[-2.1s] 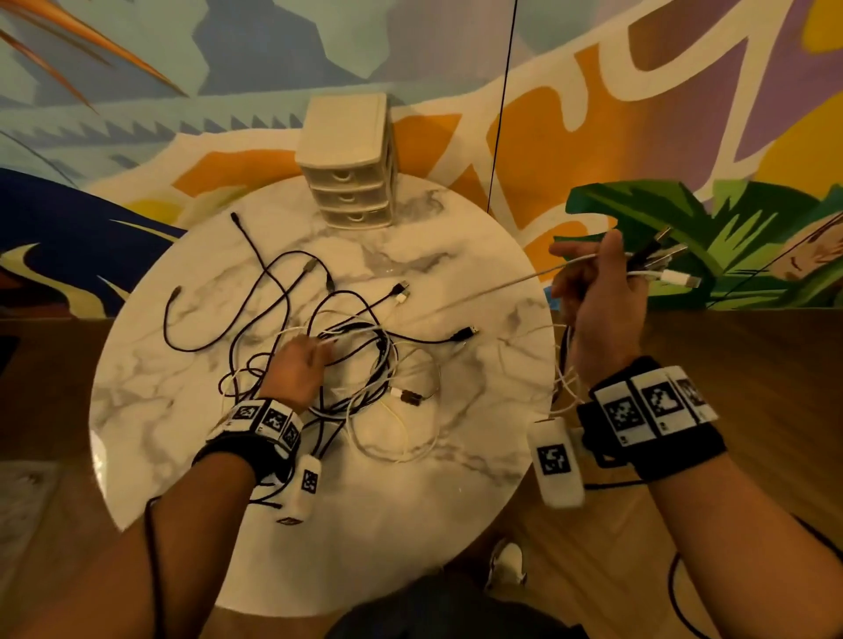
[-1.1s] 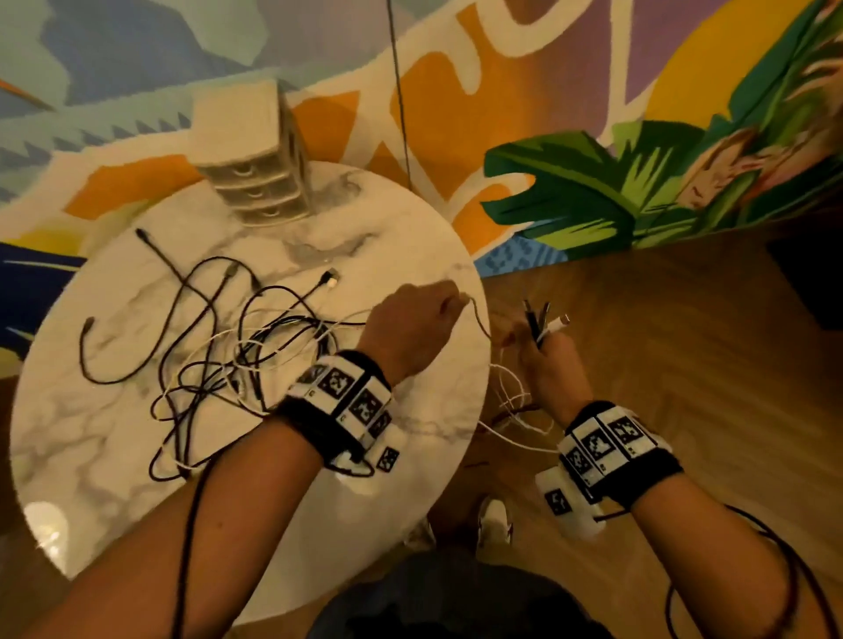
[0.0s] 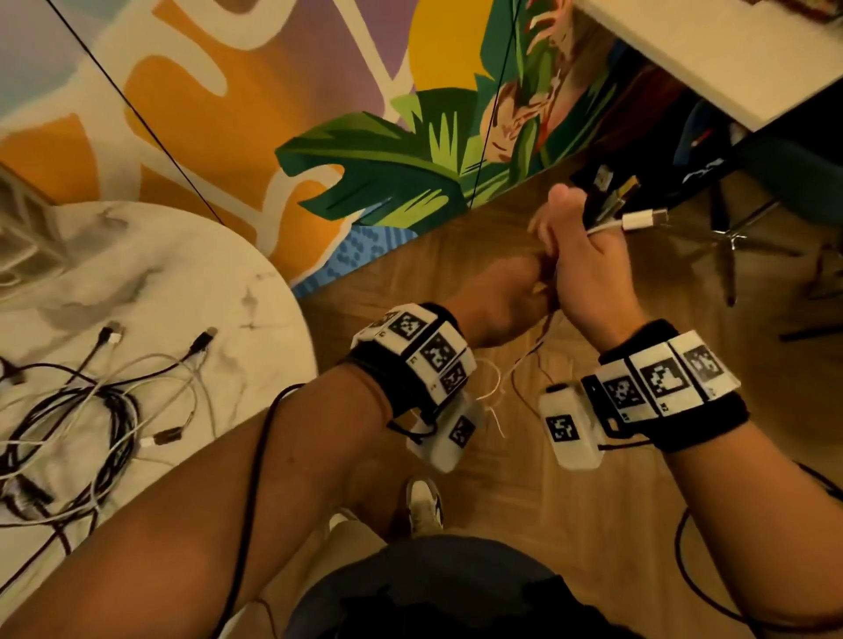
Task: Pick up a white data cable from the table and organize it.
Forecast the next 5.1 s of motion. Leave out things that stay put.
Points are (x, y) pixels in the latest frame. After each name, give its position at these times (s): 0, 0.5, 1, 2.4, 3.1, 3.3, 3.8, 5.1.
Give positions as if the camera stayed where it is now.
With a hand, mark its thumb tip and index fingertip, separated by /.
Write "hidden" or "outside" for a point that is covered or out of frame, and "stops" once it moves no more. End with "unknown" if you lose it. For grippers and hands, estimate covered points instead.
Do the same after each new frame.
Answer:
bundle of data cables: (593, 235) (460, 208) (406, 221) (364, 79) (441, 187) (457, 205) (363, 150) (414, 251)
left hand: (562, 289)/(566, 277) (492, 185)/(457, 218) (413, 235)/(391, 267) (390, 64)/(358, 66) (453, 199)/(439, 217) (467, 214)/(456, 232) (391, 65)/(395, 120) (438, 234)/(416, 237)
right hand: (558, 182)/(548, 244) (445, 307)/(468, 331) (446, 280)/(448, 310) (519, 335)/(499, 359) (438, 280)/(446, 239) (415, 257)/(407, 257) (480, 370)/(488, 377) (376, 261)/(368, 264)

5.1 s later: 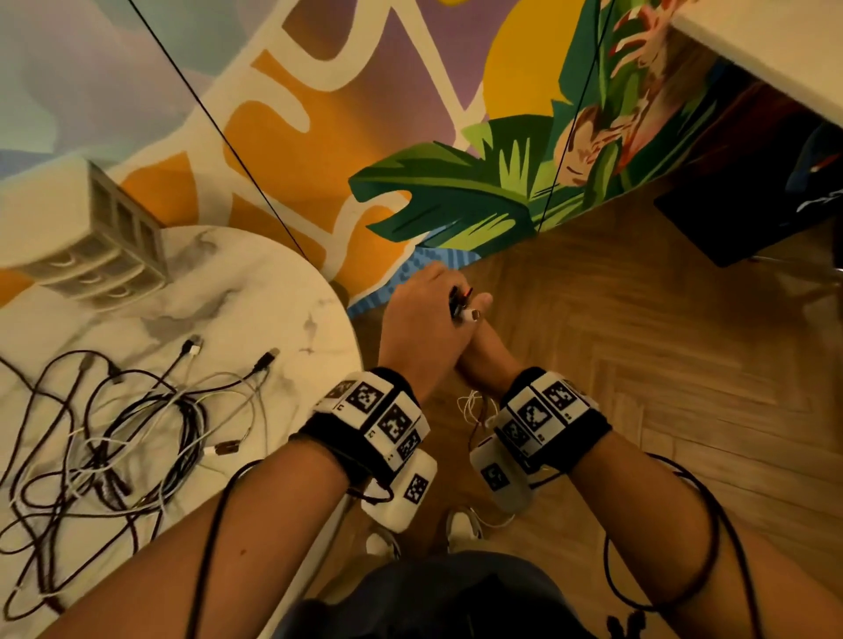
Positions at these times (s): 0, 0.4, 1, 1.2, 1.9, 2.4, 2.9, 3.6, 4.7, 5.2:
bundle of data cables: (464, 310) (463, 422) (435, 433) (427, 448) (348, 407) (255, 436) (237, 406) (279, 404) (343, 364) (200, 455)
white data cable: (198, 455) (198, 455) (198, 455) (198, 455) (198, 455) (224, 482) (226, 415) (241, 401) (296, 406) (209, 453)
left hand: (491, 294)/(466, 297) (509, 311)/(466, 299) (453, 330)/(421, 362) (430, 340)/(412, 367) (242, 500)/(243, 493) (232, 499)/(234, 500) (172, 486)/(165, 468) (96, 449)/(104, 459) (144, 494)/(171, 498) (179, 467)/(186, 476)
right hand: (426, 316)/(416, 321) (434, 358)/(436, 341) (393, 355)/(403, 381) (391, 371)/(390, 386) (326, 426)/(314, 454) (225, 456)/(225, 481) (196, 413)/(204, 447) (243, 398)/(253, 433) (321, 349)/(303, 373) (164, 468)/(186, 498)

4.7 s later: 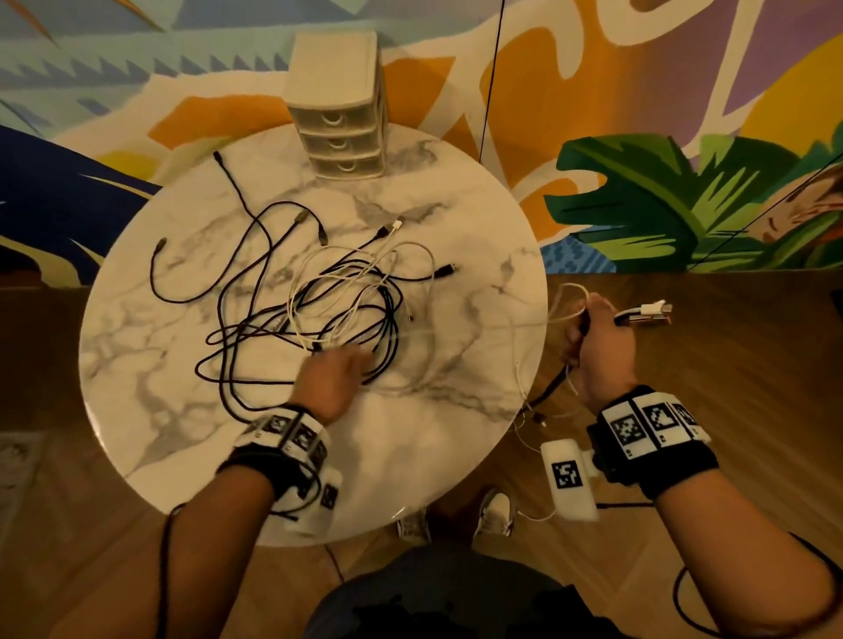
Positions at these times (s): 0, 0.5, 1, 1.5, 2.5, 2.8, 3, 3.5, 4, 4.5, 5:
bundle of data cables: (616, 319) (464, 341) (498, 344) (453, 359) (444, 346) (432, 349) (437, 351) (432, 365) (465, 363) (484, 381) (522, 361)
white data cable: (507, 336) (430, 342) (419, 335) (426, 374) (405, 354) (398, 355) (390, 343) (388, 376) (402, 372) (415, 388) (433, 382)
left hand: (369, 351)/(370, 364) (433, 343)/(426, 352) (349, 292)/(342, 299) (424, 372)/(412, 383) (383, 356)/(382, 365) (355, 371)/(360, 347) (342, 343)/(340, 320) (344, 375)/(348, 370) (341, 358)/(345, 347) (363, 403)/(360, 367) (373, 378)/(378, 384)
right hand: (589, 296)/(574, 311) (430, 338)/(439, 372) (471, 338)/(464, 368) (430, 355)/(438, 396) (419, 335)/(414, 351) (414, 345)/(434, 380) (418, 354)/(441, 388) (421, 370)/(422, 394) (449, 368)/(459, 392) (448, 375)/(460, 405) (496, 356)/(504, 385)

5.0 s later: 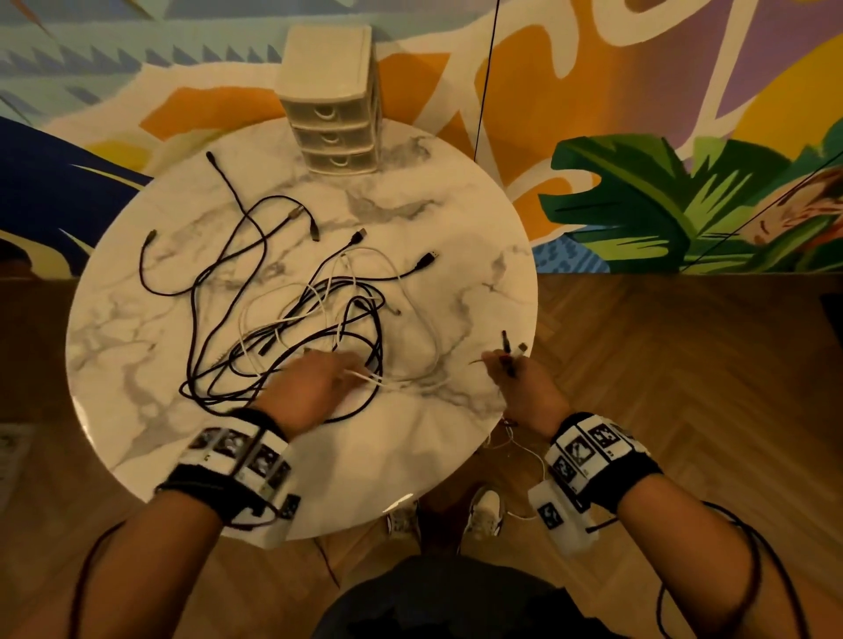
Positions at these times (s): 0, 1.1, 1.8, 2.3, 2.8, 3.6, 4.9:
bundle of data cables: (508, 358) (654, 456) (766, 410) (745, 380) (785, 380) (819, 273) (765, 285)
white data cable: (421, 378) (606, 397) (684, 452) hidden hidden hidden hidden
left hand: (361, 374)/(365, 380) (619, 306)/(636, 325) (812, 360)/(791, 371) (747, 365)/(756, 356) (801, 364)/(776, 354) outside/(830, 338) outside
right hand: (483, 353)/(491, 383) (622, 437)/(626, 471) (710, 392)/(716, 414) (693, 364)/(674, 367) (717, 352)/(711, 360) (735, 364)/(713, 366) (741, 395)/(724, 393)

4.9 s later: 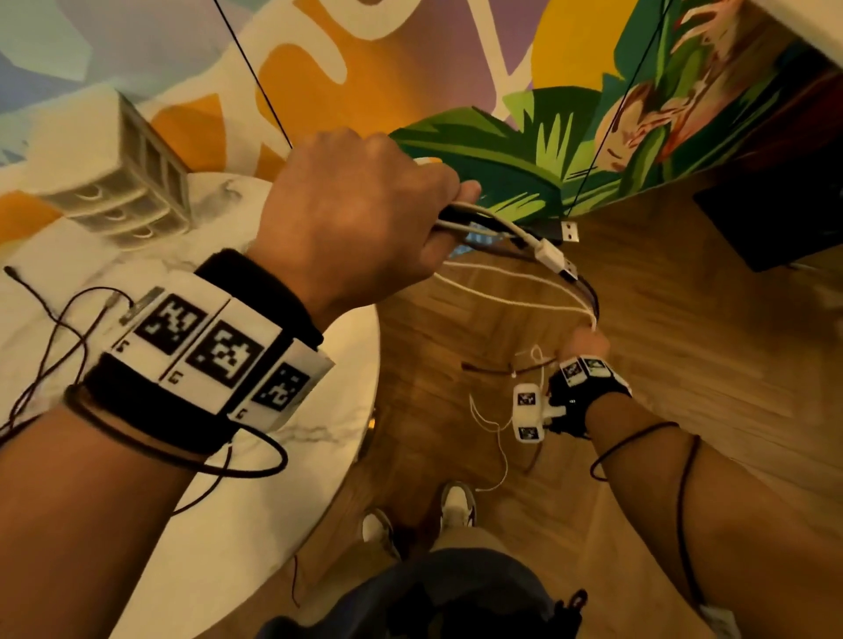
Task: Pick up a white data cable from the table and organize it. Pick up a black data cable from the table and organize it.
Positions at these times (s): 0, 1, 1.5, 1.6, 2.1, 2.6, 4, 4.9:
bundle of data cables: (507, 237) (509, 269) (479, 280) (460, 310) (374, 440) (351, 376) (289, 358) (190, 396)
black data cable: (136, 442) (136, 442) (136, 442) (136, 442) (136, 442) (148, 457) (187, 379) (134, 434)
left hand: (479, 173)/(417, 212) (512, 295)/(517, 296) (456, 282)/(444, 275) (476, 277)/(460, 251) (399, 350)/(388, 349) (210, 489)/(208, 476) (128, 390)/(139, 386) (152, 436)/(152, 450)
right hand: (578, 332)/(569, 334) (503, 293)/(473, 255) (438, 289)/(412, 298) unknown

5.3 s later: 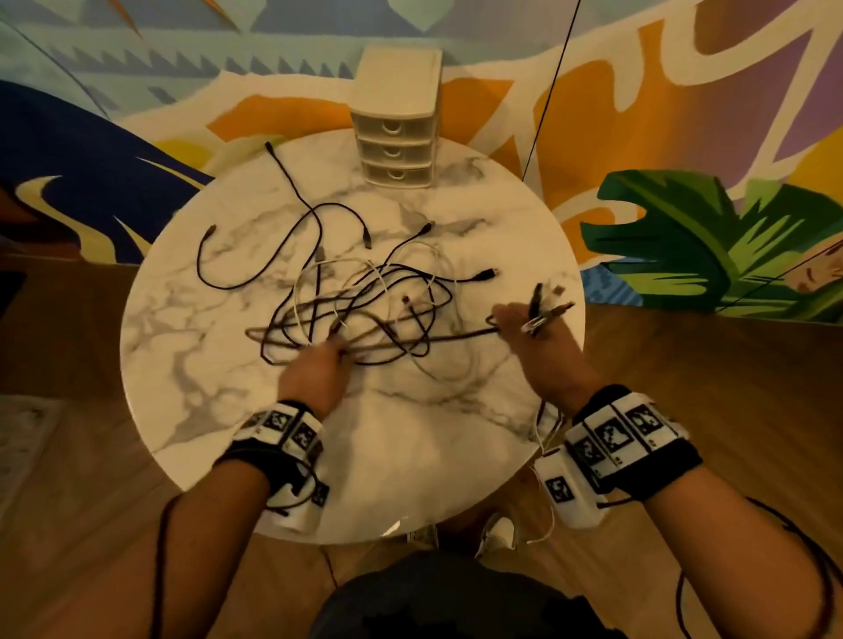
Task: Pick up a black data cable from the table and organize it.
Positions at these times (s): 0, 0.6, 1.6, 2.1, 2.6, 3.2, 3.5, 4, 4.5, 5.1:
bundle of data cables: (537, 316) (512, 336) (501, 333) (577, 340) (631, 380) (662, 375) (684, 380) (750, 380) (818, 427) outside
black data cable: (428, 340) (431, 361) (463, 342) (492, 361) (554, 356) (579, 452) (602, 459) (548, 395) (621, 396) (802, 464)
left hand: (351, 356)/(351, 359) (376, 361)/(373, 366) (436, 380)/(432, 356) (378, 418)/(369, 424) (500, 282)/(502, 286) (655, 353)/(660, 352) (689, 364)/(701, 360) (494, 419)/(504, 395) (580, 390)/(587, 380) (727, 464)/(746, 435)
right hand: (494, 307)/(491, 333) (490, 307)/(476, 300) (466, 317)/(492, 363) (545, 325)/(553, 363) (615, 383)/(612, 400) (618, 369)/(600, 369) (615, 376)/(626, 391) (709, 347)/(673, 367) (778, 391)/(740, 412) outside

